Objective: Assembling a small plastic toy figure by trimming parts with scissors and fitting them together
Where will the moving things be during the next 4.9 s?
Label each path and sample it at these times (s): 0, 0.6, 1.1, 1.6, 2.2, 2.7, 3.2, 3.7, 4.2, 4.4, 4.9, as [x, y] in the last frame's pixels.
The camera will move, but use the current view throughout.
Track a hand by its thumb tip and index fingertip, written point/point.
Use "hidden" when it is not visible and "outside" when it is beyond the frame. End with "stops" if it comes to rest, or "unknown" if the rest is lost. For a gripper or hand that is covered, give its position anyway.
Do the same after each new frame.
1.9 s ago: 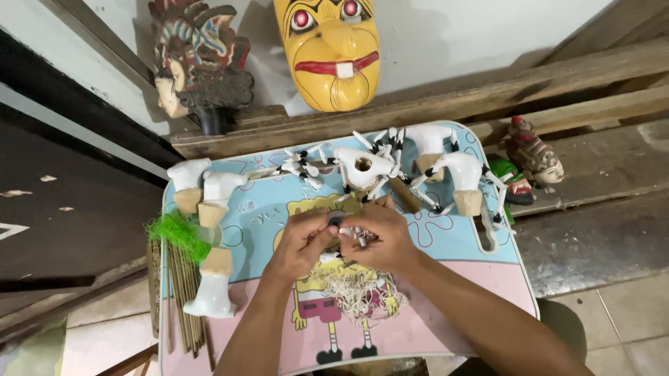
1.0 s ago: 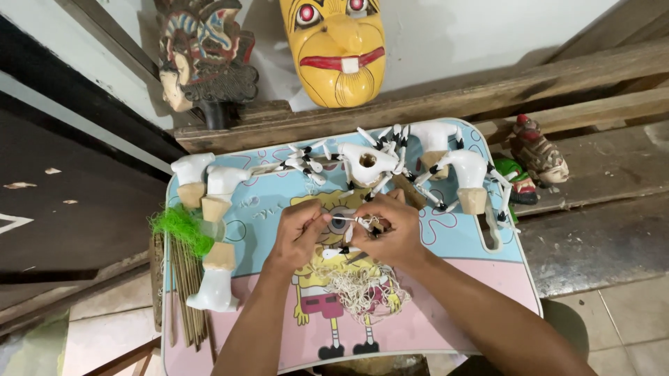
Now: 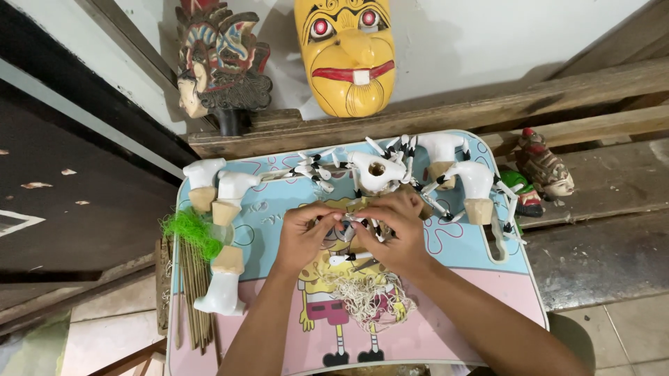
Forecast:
length of cream string: [362, 221] [362, 221] [359, 220] [355, 221] [364, 207] [365, 211] [354, 216] [359, 223] [356, 221] [354, 220] [351, 219]
left hand: [342, 215]/[347, 216] [347, 219]/[350, 209] [357, 230]/[354, 209] [349, 216]/[348, 213] [352, 221]/[347, 218] [343, 215]/[340, 214] [329, 217]/[329, 218] [352, 228]/[349, 223] [354, 228]/[349, 218] [357, 231]/[349, 218] [351, 224]/[353, 230]
right hand: [355, 221]/[355, 213] [351, 221]/[352, 215] [356, 218]/[354, 214] [358, 217]/[355, 217] [392, 206]/[388, 204] [414, 195]/[416, 198] [383, 240]/[384, 243] [361, 226]/[357, 213] [354, 225]/[348, 222] stops

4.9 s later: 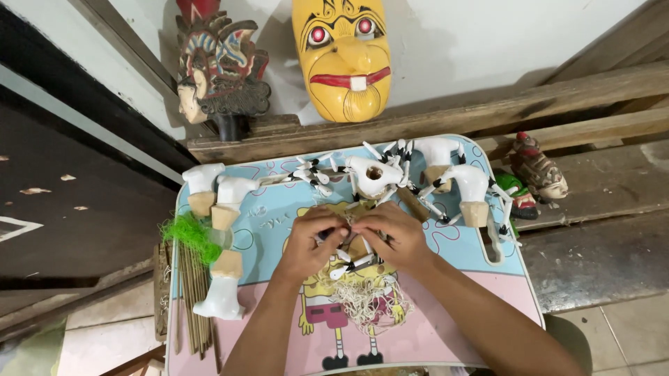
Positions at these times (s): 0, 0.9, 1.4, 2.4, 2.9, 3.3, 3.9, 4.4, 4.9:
length of cream string: [350, 222] [347, 220] [353, 221] [363, 225] [377, 228] stops
left hand: [351, 227]/[353, 234] [342, 222]/[342, 220] [345, 220]/[347, 221] [348, 221]/[352, 219] [350, 219]/[348, 220] [350, 219]/[348, 218] [348, 218]/[346, 222] [350, 218]/[350, 223] [349, 215]/[353, 219]

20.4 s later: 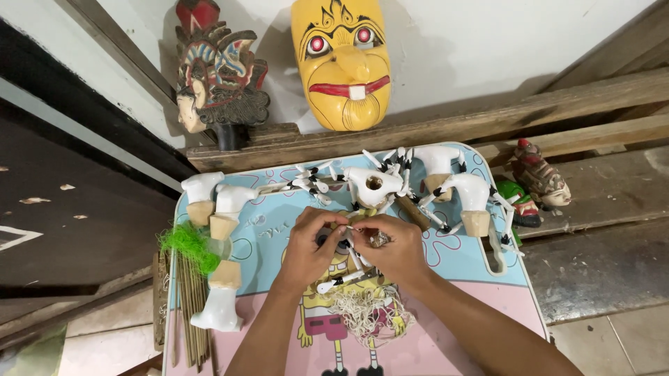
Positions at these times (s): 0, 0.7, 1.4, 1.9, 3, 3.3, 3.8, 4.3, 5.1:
white and black jointed puppet arms: [356, 259] [355, 259] [356, 259] [353, 259] [344, 251] [346, 251] [345, 251] [338, 251] [342, 257]
length of cream string: [376, 238] [375, 237] [357, 228] [370, 238] stops
left hand: [343, 228]/[346, 223] [341, 228]/[345, 221] [344, 227]/[346, 225] [343, 226]/[344, 224] [335, 221]/[336, 219] [336, 222]/[338, 217] [356, 244]/[350, 224] [347, 237]/[343, 230] [348, 237]/[346, 229]
right hand: [349, 230]/[351, 226] [352, 227]/[349, 225] [364, 221]/[359, 223] [344, 239]/[347, 215] [348, 230]/[341, 219] [345, 233]/[344, 227] [351, 231]/[350, 229] stops

